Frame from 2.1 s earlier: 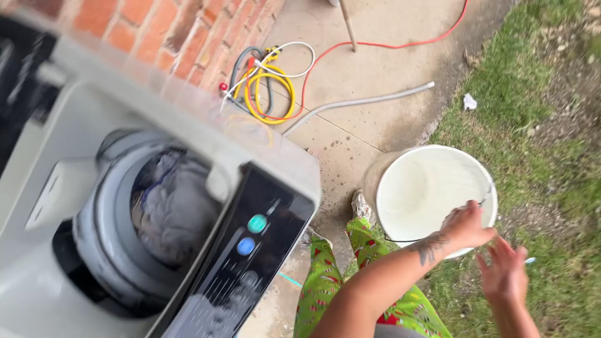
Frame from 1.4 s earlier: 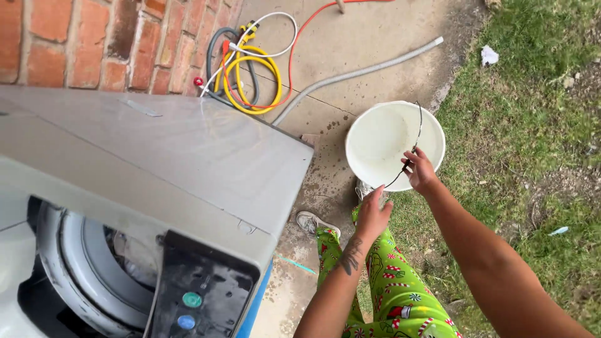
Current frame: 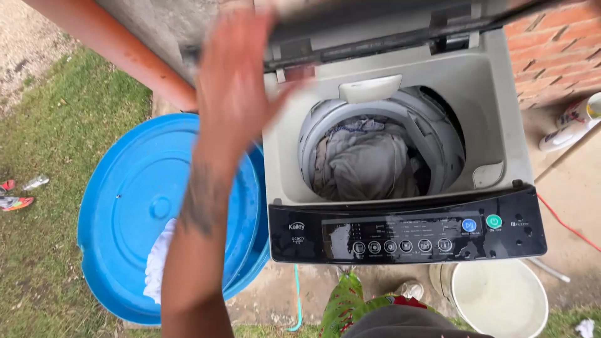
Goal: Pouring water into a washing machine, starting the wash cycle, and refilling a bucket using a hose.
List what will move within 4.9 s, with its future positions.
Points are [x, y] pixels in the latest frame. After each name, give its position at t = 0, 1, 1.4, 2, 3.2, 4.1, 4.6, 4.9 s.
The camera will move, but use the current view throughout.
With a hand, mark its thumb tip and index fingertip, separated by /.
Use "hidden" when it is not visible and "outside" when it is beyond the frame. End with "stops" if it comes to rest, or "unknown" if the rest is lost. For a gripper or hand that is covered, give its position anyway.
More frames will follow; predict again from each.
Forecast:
white plastic bucket: [495, 298] [495, 298] [495, 298] [495, 298] [495, 298] [495, 298] outside outside
black glass washing machine lid: [376, 33] [388, 121] [388, 121] [388, 121] [388, 121] hidden hidden hidden
grey corrugated drain hose: [549, 270] [549, 270] [549, 270] [549, 270] [549, 270] [549, 270] [549, 270] [566, 263]
left hand: [307, 118]/[278, 56] [380, 278]/[386, 237] [382, 277]/[387, 238] [387, 274]/[386, 235] [448, 279]/[452, 259] [467, 272]/[473, 270] [500, 242]/[512, 230] [505, 248]/[507, 240]
right hand: [542, 51]/[499, 19] [492, 217]/[477, 160] [489, 216]/[472, 160] [485, 213]/[474, 155] [475, 216]/[483, 156] outside outside outside

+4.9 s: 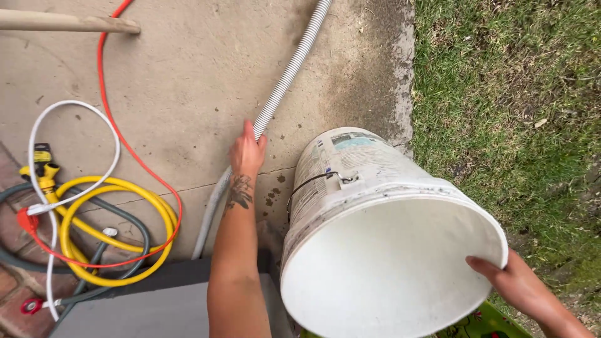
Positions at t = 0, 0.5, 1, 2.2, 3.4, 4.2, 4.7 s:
white plastic bucket: [387, 239] [337, 222] [252, 192] stops
grey corrugated drain hose: [265, 115] [159, 302] outside outside outside outside outside
left hand: [263, 135]/[250, 126] [188, 333]/[190, 336] outside outside outside outside outside
right hand: [469, 258]/[470, 242] [392, 257]/[399, 239] [315, 288]/[318, 261] outside/[208, 337] outside outside outside

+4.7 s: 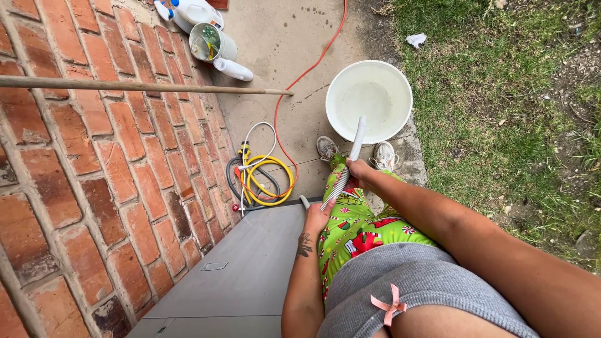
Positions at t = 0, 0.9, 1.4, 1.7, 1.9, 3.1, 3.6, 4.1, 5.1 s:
grey corrugated drain hose: [342, 181] [342, 180] [342, 179] [341, 179] [341, 179] [340, 178] [341, 177] [342, 175] [344, 164]
left hand: [335, 197]/[328, 215] [334, 196]/[327, 213] [333, 195]/[326, 213] [333, 194]/[326, 212] [332, 194]/[326, 212] [332, 194]/[325, 213] [332, 193]/[326, 213] [334, 192]/[328, 212] [348, 174]/[339, 187]
right hand: [347, 157]/[345, 167] [347, 155]/[345, 166] [348, 155]/[345, 166] [348, 154]/[345, 165] [348, 154]/[345, 165] [346, 152]/[345, 161] [346, 151]/[345, 160] [347, 148]/[346, 158] [345, 141]/[343, 152]

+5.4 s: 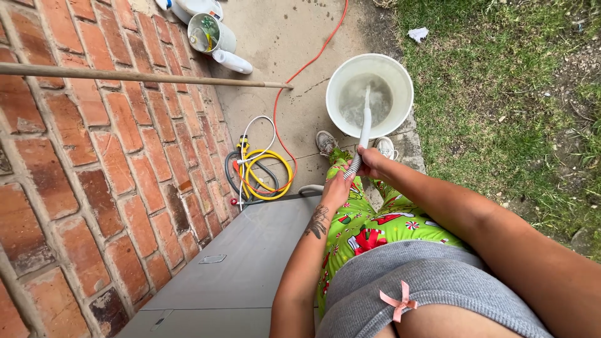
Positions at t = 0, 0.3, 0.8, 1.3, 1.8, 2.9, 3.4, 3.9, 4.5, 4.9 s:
left hand: [355, 174]/[347, 180] [348, 176]/[343, 181] [348, 174]/[340, 181] [348, 171]/[339, 177] [348, 172]/[339, 177] [346, 171]/[338, 179] stops

